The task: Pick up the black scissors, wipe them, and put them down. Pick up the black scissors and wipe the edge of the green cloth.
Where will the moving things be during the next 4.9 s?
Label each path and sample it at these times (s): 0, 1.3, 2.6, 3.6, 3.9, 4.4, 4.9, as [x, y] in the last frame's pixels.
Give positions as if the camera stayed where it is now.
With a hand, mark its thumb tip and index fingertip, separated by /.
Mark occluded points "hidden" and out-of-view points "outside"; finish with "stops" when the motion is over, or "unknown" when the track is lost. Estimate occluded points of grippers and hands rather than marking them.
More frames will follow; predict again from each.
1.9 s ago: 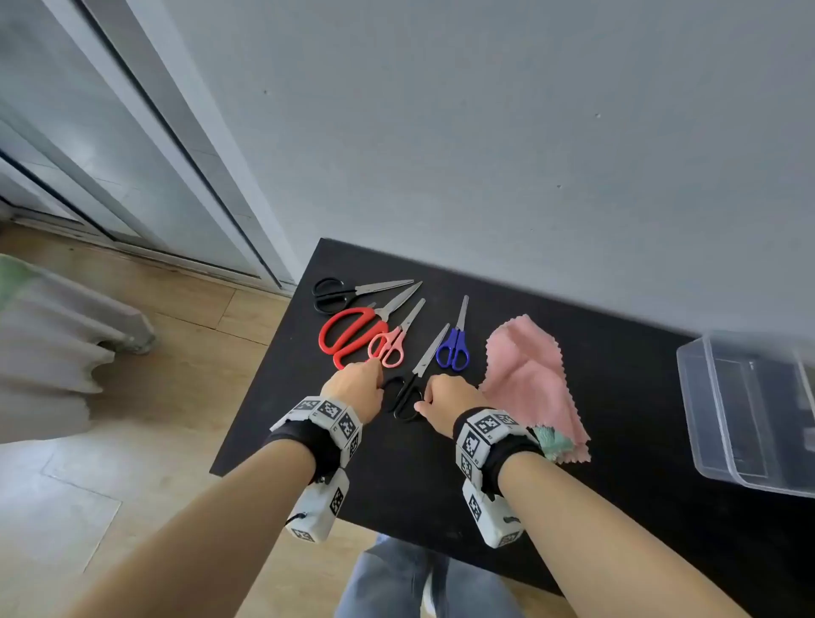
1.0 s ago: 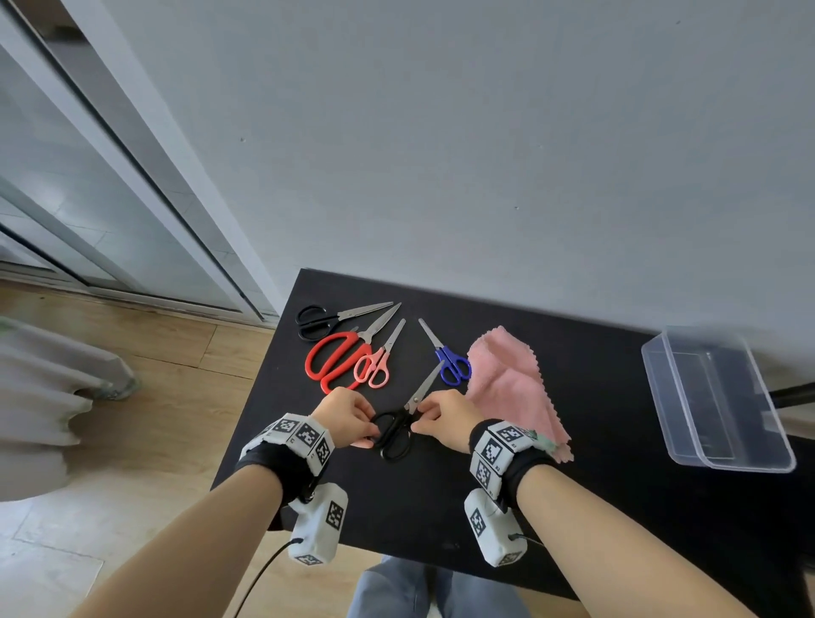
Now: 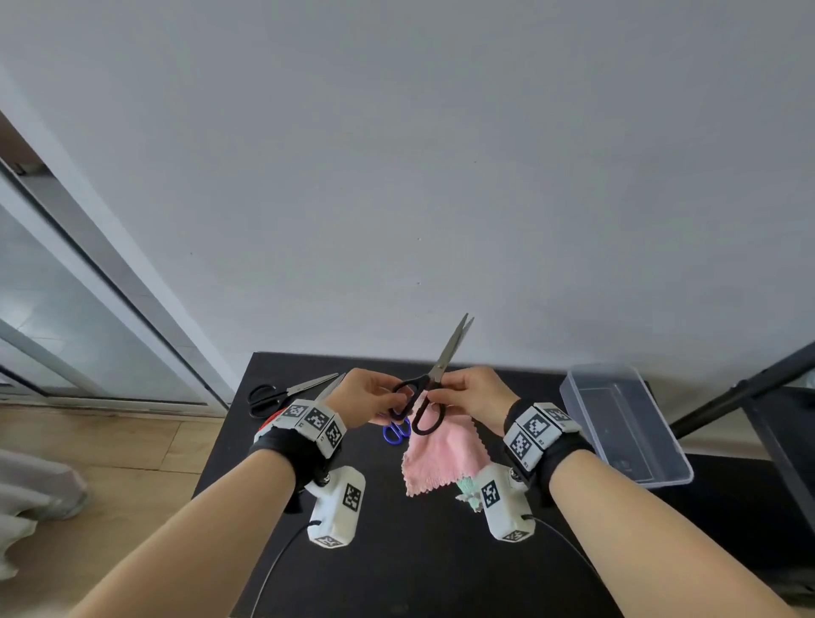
black-handled scissors: [430, 380] [431, 373] [356, 456] [409, 400] [429, 381] [434, 371] [439, 371]
pink and green cloth: [444, 455] [444, 455] [443, 433] [457, 448] [458, 442] [458, 438] [468, 436]
left hand: [403, 400]/[409, 396] [430, 364]/[429, 367] [361, 455]/[355, 451] [412, 399]/[406, 399] [432, 383]/[426, 383] [438, 372]/[433, 372] [440, 368]/[437, 366]
right hand: [431, 399]/[422, 391] [432, 394]/[428, 381] [409, 480]/[408, 464] [440, 395]/[436, 398] [443, 383]/[441, 384] [440, 379]/[439, 383] [449, 377]/[448, 380]

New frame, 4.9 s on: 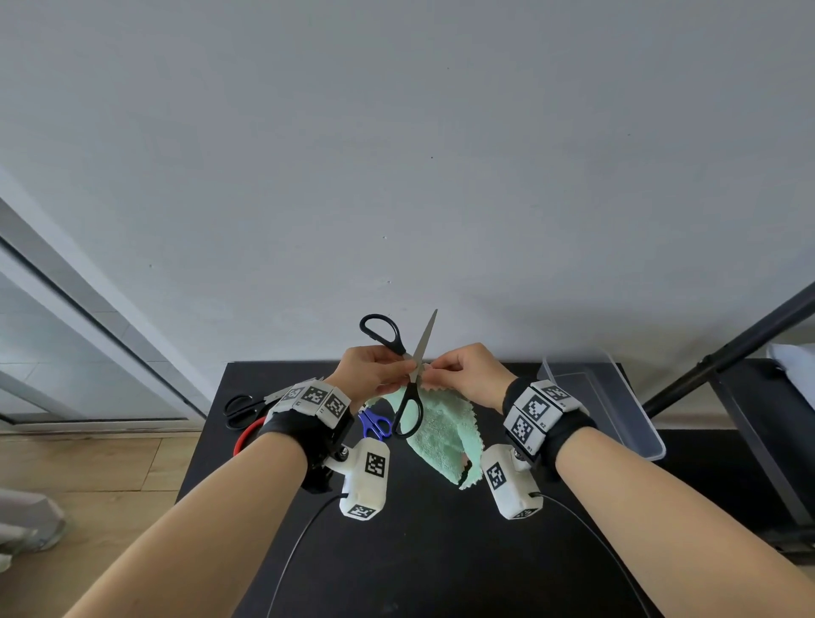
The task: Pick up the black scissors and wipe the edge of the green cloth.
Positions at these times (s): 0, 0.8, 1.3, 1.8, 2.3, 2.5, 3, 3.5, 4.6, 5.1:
black-handled scissors: [414, 368] [395, 351] [412, 356] [410, 352] [417, 354] [417, 353] [412, 351] [404, 348] [407, 360] [400, 358]
pink and green cloth: [447, 431] [448, 414] [443, 399] [445, 395] [438, 404] [443, 403] [445, 402] [458, 407] [433, 429] [425, 426]
left hand: [414, 365]/[411, 364] [394, 348]/[390, 346] [412, 351]/[407, 348] [411, 348]/[405, 347] [419, 348]/[412, 347] [416, 349]/[411, 346] [410, 346]/[405, 344] [402, 345]/[397, 344] [404, 360]/[406, 361] [396, 357]/[400, 356]
right hand: [423, 373]/[424, 376] [439, 372]/[437, 375] [434, 345]/[433, 348] [437, 334]/[439, 351] [421, 357]/[420, 359] [423, 356]/[424, 360] [433, 358]/[432, 362] [448, 362]/[448, 364] [422, 372]/[417, 367] [420, 365]/[413, 358]

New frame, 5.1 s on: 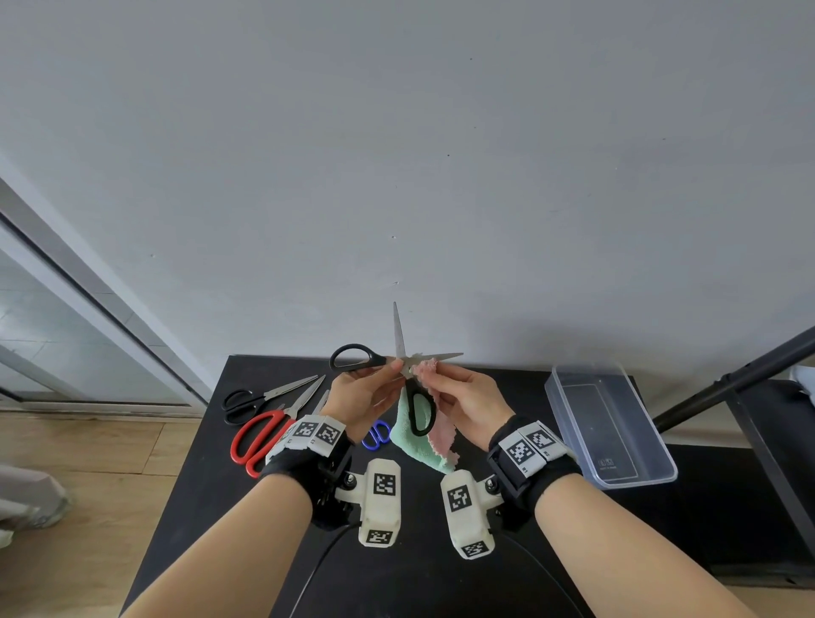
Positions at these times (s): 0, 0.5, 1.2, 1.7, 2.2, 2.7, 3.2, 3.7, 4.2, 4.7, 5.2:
black-handled scissors: [404, 364] [410, 364] [408, 364] [392, 355] [405, 357] [407, 367] [404, 367] [383, 361] [392, 400] [402, 400] [403, 401]
pink and green cloth: [427, 438] [421, 443] [426, 425] [440, 407] [413, 435] [419, 424] [429, 412] [438, 405] [451, 402] [413, 429] [413, 429]
left hand: [399, 363]/[404, 363] [407, 370]/[413, 370] [406, 367]/[406, 368] [388, 356]/[393, 355] [404, 363]/[410, 361] [406, 365]/[405, 367] [403, 367]/[401, 367] [383, 361]/[381, 361] [397, 396]/[395, 399] [404, 401]/[399, 401] [405, 398]/[400, 399]
right hand: [424, 374]/[418, 365] [418, 368]/[410, 373] [432, 367]/[427, 369] [452, 362]/[444, 358] [414, 360]/[407, 359] [424, 367]/[418, 369] [435, 368]/[430, 367] [462, 363]/[457, 362] [456, 359]/[456, 355] [417, 396]/[414, 396] [420, 402]/[419, 414]

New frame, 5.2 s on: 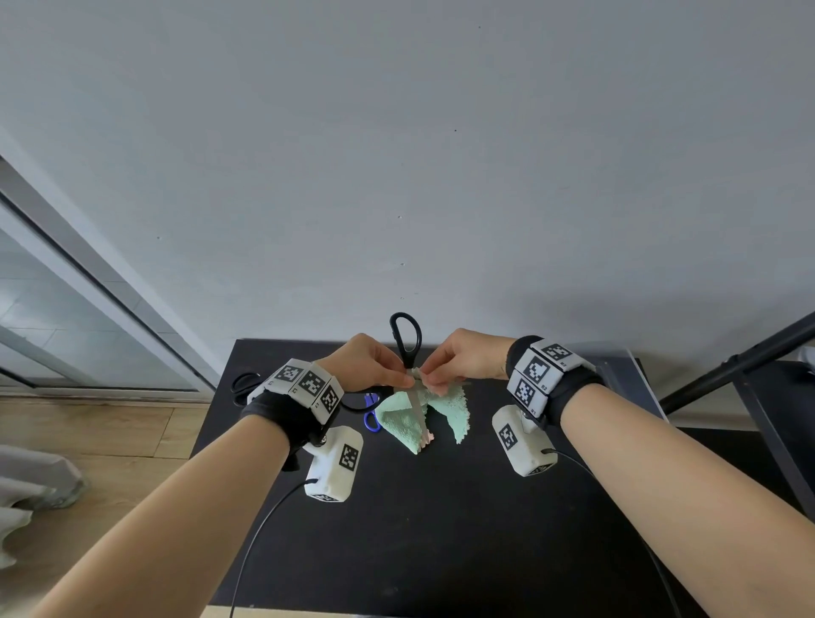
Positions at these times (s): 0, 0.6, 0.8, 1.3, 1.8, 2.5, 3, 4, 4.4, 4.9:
black-handled scissors: [410, 381] [411, 389] [411, 386] [405, 386] [397, 398] [420, 387] [421, 389] [418, 399] [389, 384] [400, 363]
pink and green cloth: [420, 408] [422, 412] [424, 410] [425, 404] [441, 397] [419, 418] [423, 415] [430, 413] [435, 405] [417, 408]
left hand: [412, 378]/[407, 379] [412, 385]/[408, 385] [412, 385]/[408, 383] [407, 384]/[403, 384] [400, 399]/[392, 401] [422, 386]/[414, 389] [421, 391]/[413, 394] [420, 398]/[413, 402] [390, 382]/[387, 386] [402, 367]/[402, 367]
right hand: [427, 382]/[427, 392] [427, 390]/[431, 394] [432, 389]/[437, 394] [441, 388]/[445, 389] [450, 375]/[457, 380] [425, 394]/[425, 389] [441, 399]/[443, 395] [453, 409]/[457, 404] [466, 389]/[464, 389] [430, 361]/[421, 361]

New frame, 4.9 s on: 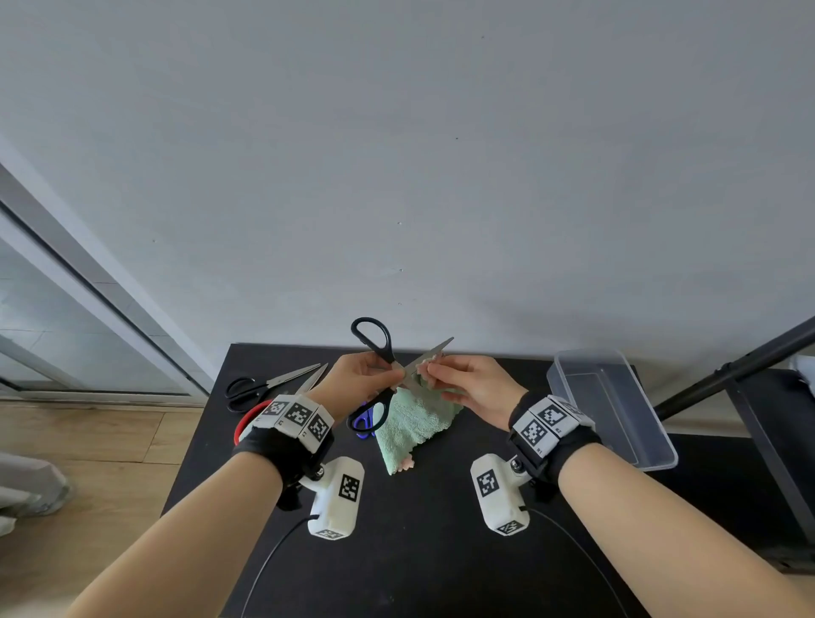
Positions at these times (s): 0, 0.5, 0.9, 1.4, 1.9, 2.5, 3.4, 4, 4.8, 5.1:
black-handled scissors: [399, 370] [404, 368] [406, 368] [402, 372] [391, 377] [398, 362] [397, 374] [386, 383] [356, 402] [359, 402]
pink and green cloth: [415, 415] [411, 413] [410, 411] [415, 406] [425, 397] [420, 400] [422, 402] [422, 399] [405, 420] [407, 422]
left hand: [400, 374]/[400, 373] [410, 371]/[405, 373] [409, 373]/[404, 373] [404, 372]/[401, 372] [393, 376]/[388, 379] [401, 361]/[399, 361] [400, 372]/[395, 375] [390, 381]/[384, 386] [359, 399]/[359, 399] [360, 398]/[362, 396]
right hand: [428, 368]/[419, 368] [415, 366]/[414, 361] [425, 358]/[421, 365] [433, 358]/[434, 371] [453, 346]/[448, 351] [424, 357]/[421, 358] [427, 354]/[429, 367] [444, 353]/[449, 368] [428, 422]/[435, 424] [428, 420]/[438, 424]

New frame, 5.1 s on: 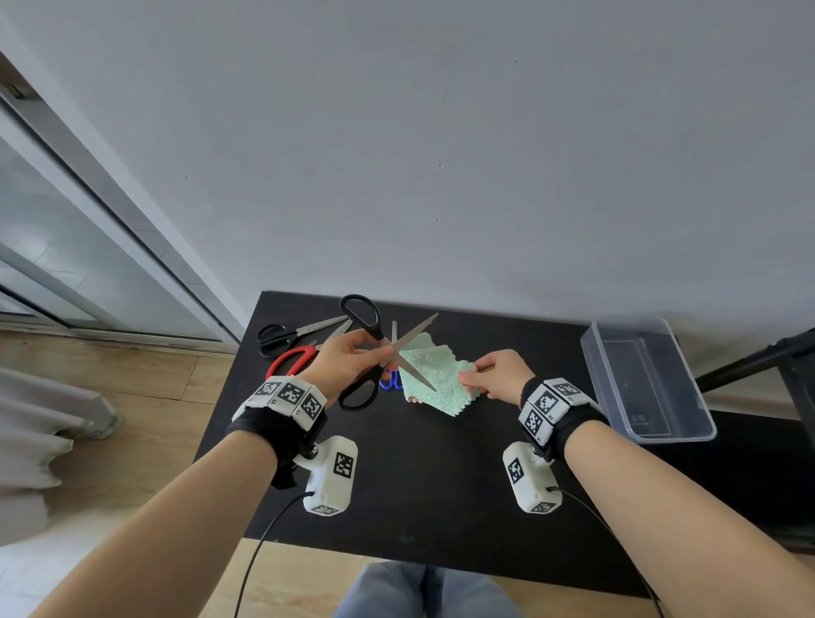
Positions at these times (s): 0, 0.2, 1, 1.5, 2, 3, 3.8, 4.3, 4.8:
black-handled scissors: [390, 353] [393, 345] [408, 321] [414, 317] [424, 327] [405, 325] [393, 372] [411, 348] [426, 335]
left hand: [391, 349]/[392, 348] [394, 343]/[394, 343] [410, 324]/[408, 322] [420, 330]/[419, 322] [420, 332]/[414, 322] [404, 325]/[405, 331] [394, 372]/[392, 374] [413, 351]/[412, 351] [427, 333]/[425, 335]
right hand: [457, 377]/[467, 381] [464, 373]/[474, 375] [458, 285]/[460, 315] [459, 304]/[459, 324] [461, 310]/[460, 317] [448, 330]/[441, 337] [463, 406]/[466, 406] [445, 347]/[446, 346] [436, 337]/[442, 343]

